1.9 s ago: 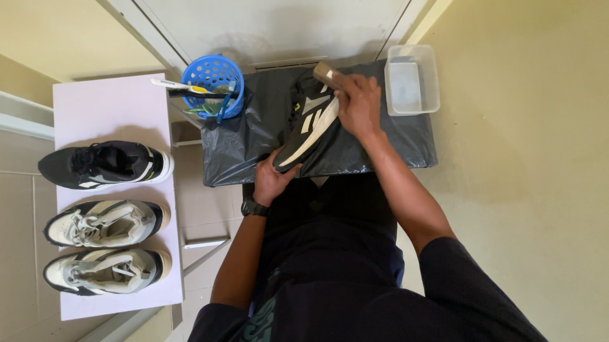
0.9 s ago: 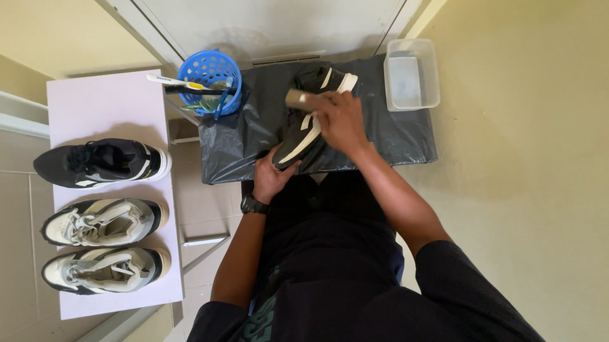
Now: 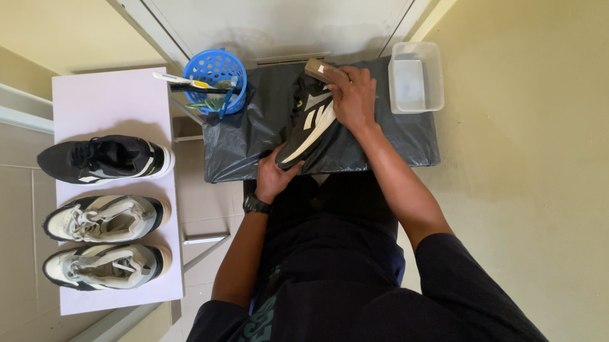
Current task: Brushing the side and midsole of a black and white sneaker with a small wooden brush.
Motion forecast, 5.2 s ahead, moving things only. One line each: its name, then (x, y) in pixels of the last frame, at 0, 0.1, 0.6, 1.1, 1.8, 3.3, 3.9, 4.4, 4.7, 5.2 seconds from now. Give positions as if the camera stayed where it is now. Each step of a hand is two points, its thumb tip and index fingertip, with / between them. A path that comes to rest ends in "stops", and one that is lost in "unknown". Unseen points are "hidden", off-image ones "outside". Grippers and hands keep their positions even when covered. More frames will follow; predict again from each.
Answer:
small wooden brush: (325, 73) (325, 72) (301, 115) (295, 130) (343, 68) (313, 97) (324, 74) (324, 75) (297, 120) (309, 111)
right hand: (328, 83)/(327, 75) (329, 83)/(326, 71) (307, 127)/(309, 126) (304, 142)/(301, 139) (350, 81)/(344, 67) (320, 110)/(322, 107) (327, 84)/(328, 79) (327, 86)/(325, 75) (304, 131)/(307, 129) (315, 122)/(317, 123)

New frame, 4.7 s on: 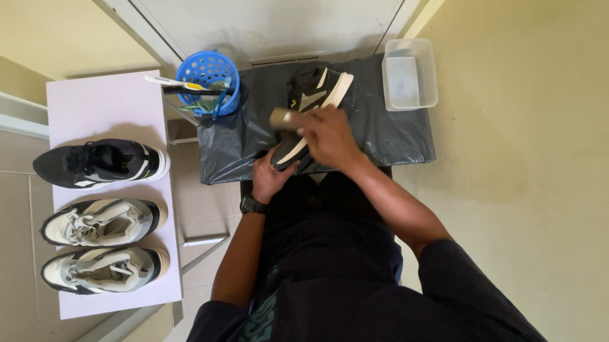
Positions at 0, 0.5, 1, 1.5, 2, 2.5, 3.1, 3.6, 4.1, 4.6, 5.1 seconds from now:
small wooden brush: (291, 120) (303, 110) (337, 62) (336, 63) (299, 112) (293, 119) (318, 71) (318, 72) (289, 132) (304, 106) (333, 64)
right hand: (298, 131)/(302, 129) (310, 122)/(312, 123) (344, 74)/(338, 58) (344, 75)/(338, 60) (304, 123)/(304, 121) (301, 128)/(301, 127) (322, 81)/(317, 70) (322, 81)/(317, 73) (295, 144)/(290, 137) (312, 117)/(312, 115) (342, 75)/(333, 61)

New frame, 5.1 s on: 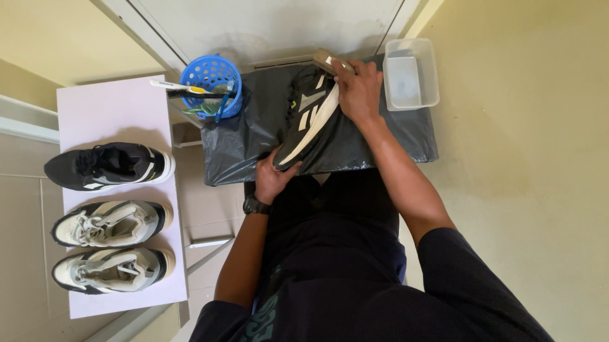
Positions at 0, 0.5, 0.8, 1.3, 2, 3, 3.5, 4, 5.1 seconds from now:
small wooden brush: (332, 65) (332, 65) (328, 69) (279, 154) (316, 75) (315, 79) (277, 154) (321, 81) (324, 77)
left hand: (301, 163)/(284, 144) (300, 163)/(284, 143) (299, 164)/(284, 143) (297, 162)/(287, 156) (299, 163)/(286, 146) (299, 163)/(286, 145) (299, 160)/(286, 155) (299, 163)/(285, 145) (300, 163)/(286, 144)
right hand: (341, 76)/(332, 62) (340, 76)/(333, 62) (338, 82)/(329, 67) (288, 164)/(285, 160) (319, 85)/(316, 76) (321, 89)/(319, 85) (287, 159)/(275, 151) (327, 94)/(324, 88) (327, 87)/(325, 82)

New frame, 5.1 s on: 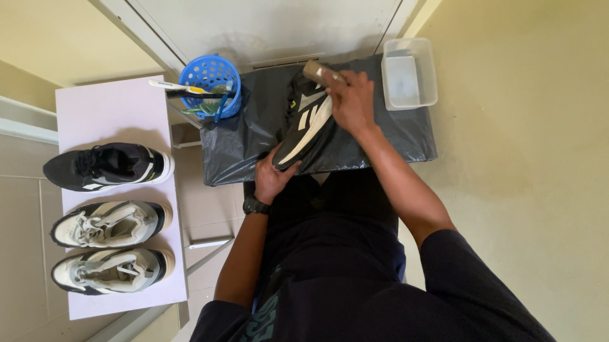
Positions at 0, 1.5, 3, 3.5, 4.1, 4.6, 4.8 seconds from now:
small wooden brush: (324, 76) (329, 67) (280, 152) (312, 86) (323, 70) (327, 63) (330, 60)
left hand: (299, 163)/(285, 143) (300, 163)/(284, 143) (296, 160)/(288, 165) (299, 162)/(284, 143) stops
right hand: (326, 86)/(324, 81) (337, 79)/(329, 64) (291, 159)/(285, 159) (321, 94)/(315, 94) (332, 80)/(322, 66) (337, 76)/(328, 59) (338, 72)/(331, 56)

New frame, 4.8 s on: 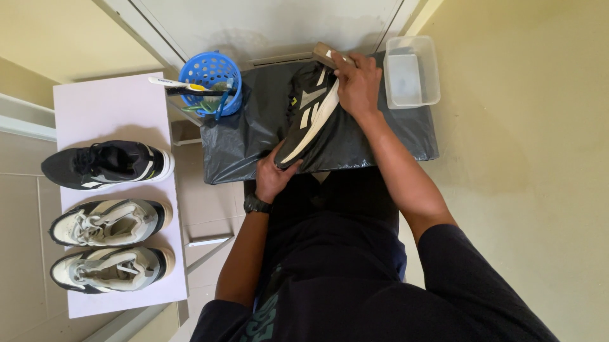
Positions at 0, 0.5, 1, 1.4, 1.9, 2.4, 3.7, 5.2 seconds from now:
small wooden brush: (332, 58) (309, 91) (277, 154) (308, 88) (317, 67) (318, 67) (322, 73) (306, 107)
left hand: (301, 162)/(285, 139) (300, 162)/(287, 141) (297, 160)/(285, 157) (299, 161)/(285, 143) stops
right hand: (340, 70)/(333, 54) (316, 103)/(311, 98) (288, 161)/(283, 159) (315, 96)/(312, 95) (328, 76)/(316, 62) (326, 76)/(316, 62) (337, 84)/(323, 69) (310, 121)/(310, 119)

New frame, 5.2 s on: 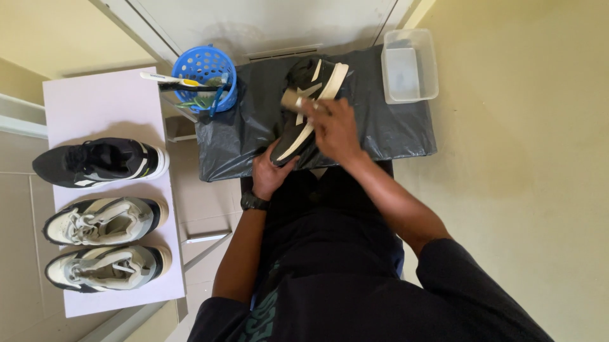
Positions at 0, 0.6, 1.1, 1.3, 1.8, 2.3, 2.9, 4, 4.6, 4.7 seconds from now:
small wooden brush: (302, 104) (304, 103) (327, 57) (327, 57) (328, 55) (300, 104) (277, 149) (314, 60) (317, 51) (318, 50)
left hand: (296, 158)/(282, 140) (297, 157)/(282, 140) (297, 158)/(280, 139) (298, 158)/(280, 138) (297, 159)/(280, 138) (297, 158)/(282, 140) (295, 155)/(284, 156) (297, 158)/(280, 139) stops
right hand: (307, 117)/(306, 116) (315, 118)/(312, 114) (337, 71)/(328, 53) (337, 70)/(329, 53) (336, 68)/(329, 50) (306, 116)/(308, 117) (287, 155)/(279, 150) (328, 69)/(312, 54) (327, 62)/(318, 48) (328, 62)/(319, 46)

